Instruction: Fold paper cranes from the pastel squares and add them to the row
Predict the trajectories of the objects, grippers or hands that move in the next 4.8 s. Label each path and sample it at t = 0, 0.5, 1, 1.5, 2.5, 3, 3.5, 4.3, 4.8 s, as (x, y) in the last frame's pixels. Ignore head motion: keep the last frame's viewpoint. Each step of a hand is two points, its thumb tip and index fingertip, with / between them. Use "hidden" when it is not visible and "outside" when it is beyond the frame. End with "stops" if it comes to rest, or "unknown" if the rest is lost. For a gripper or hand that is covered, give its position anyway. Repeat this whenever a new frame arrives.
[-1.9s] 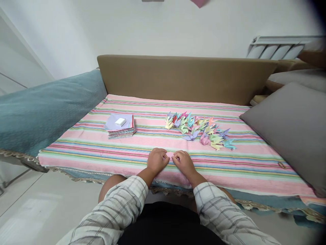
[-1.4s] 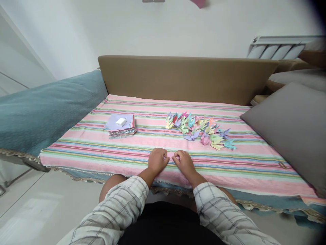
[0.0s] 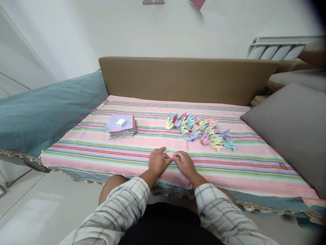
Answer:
right hand: (175, 157)/(173, 157) (175, 157)/(174, 156) (176, 160)/(174, 158) (178, 158)/(173, 157) (174, 162)/(173, 160) (172, 163)/(172, 162) (172, 162)/(171, 161) (173, 158)/(174, 161) (173, 159)/(173, 161)

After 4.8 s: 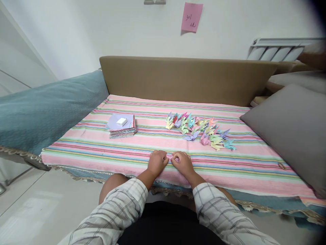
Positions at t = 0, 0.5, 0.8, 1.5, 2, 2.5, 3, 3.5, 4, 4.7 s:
left hand: (168, 158)/(166, 161) (169, 159)/(171, 155) (168, 159)/(171, 156) (164, 158)/(167, 155) (169, 168)/(172, 159) (169, 170)/(172, 159) stops
right hand: (173, 158)/(173, 160) (176, 158)/(172, 158) (176, 157)/(172, 156) (171, 158)/(170, 157) (172, 157)/(170, 157) (172, 155)/(170, 153) (171, 156)/(170, 156) (172, 158)/(171, 158) (173, 160)/(170, 159) (177, 160)/(175, 160)

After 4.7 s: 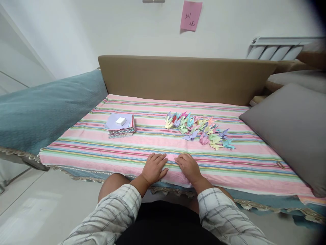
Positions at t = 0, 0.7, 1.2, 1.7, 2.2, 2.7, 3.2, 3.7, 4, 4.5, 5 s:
pink origami paper: (171, 159) (173, 158) (170, 159) (166, 159) (167, 157) (171, 152) (170, 153) (168, 153) (168, 152) (168, 154) (169, 157)
left hand: (167, 169)/(169, 160) (168, 170)/(170, 160) (166, 170)/(169, 159) (161, 162)/(162, 154) (164, 156)/(165, 154) (169, 151)/(170, 152) (171, 153)/(167, 155) (170, 153)/(165, 155) (170, 153)/(166, 155) (168, 152)/(167, 155) (170, 155)/(168, 155)
right hand: (176, 160)/(174, 160) (181, 162)/(176, 159) (174, 165)/(169, 159) (171, 162)/(170, 160) (169, 157)/(169, 157) (172, 150)/(170, 151) (171, 153)/(172, 152) (170, 154)/(171, 154) (171, 154)/(171, 155) (169, 156)/(168, 155) (171, 155)/(170, 151)

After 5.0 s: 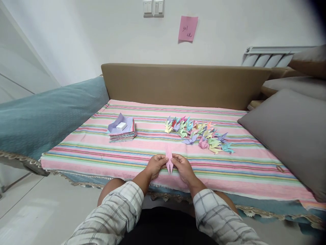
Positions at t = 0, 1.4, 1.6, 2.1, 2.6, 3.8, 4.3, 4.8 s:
left hand: (170, 159)/(168, 160) (164, 171)/(170, 167) (163, 171)/(169, 167) (164, 170)/(169, 167) (164, 172)/(170, 167) (163, 171)/(168, 168) (164, 170)/(169, 163) (166, 167)/(169, 164)
right hand: (171, 159)/(171, 155) (171, 161)/(168, 161) (170, 160)/(167, 159) (170, 161)/(165, 158) (170, 161)/(166, 158) (172, 161)/(169, 154) (172, 168)/(168, 165) (172, 165)/(169, 165)

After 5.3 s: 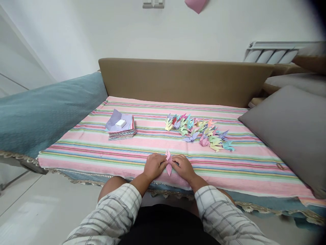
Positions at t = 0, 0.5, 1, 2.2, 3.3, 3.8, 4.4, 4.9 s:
pink origami paper: (169, 163) (168, 163) (168, 163) (169, 163) (169, 163) (168, 163) (169, 156) (167, 152)
left hand: (168, 162)/(168, 162) (167, 158)/(164, 164) (168, 157)/(164, 162) (167, 158)/(167, 156) (166, 159)/(165, 151) (165, 160)/(165, 154) (166, 153)/(163, 153) (168, 155)/(168, 156)
right hand: (170, 161)/(170, 164) (170, 158)/(170, 160) (170, 157)/(170, 156) (170, 158)/(169, 156) (171, 159)/(171, 153) (172, 159)/(169, 153) (170, 156)/(170, 154) (170, 157)/(167, 154)

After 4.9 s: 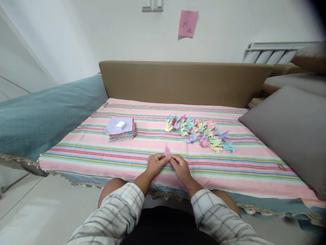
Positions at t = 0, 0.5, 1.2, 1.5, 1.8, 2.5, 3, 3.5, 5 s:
pink origami paper: (168, 154) (169, 161) (169, 165) (170, 166) (170, 165) (169, 158) stops
left hand: (168, 157)/(169, 157) (168, 158)/(165, 151) (164, 168)/(170, 163) (164, 175)/(170, 163) (168, 170)/(169, 163) (170, 161)/(167, 165) (169, 161)/(166, 163) (169, 162)/(166, 164) (168, 162)/(166, 155)
right hand: (170, 158)/(168, 156) (172, 158)/(168, 157) (175, 167)/(169, 162) (174, 169)/(169, 163) (174, 169)/(170, 164) (171, 160)/(171, 163) (172, 161)/(172, 163) (173, 162)/(173, 165) (173, 161)/(171, 154)

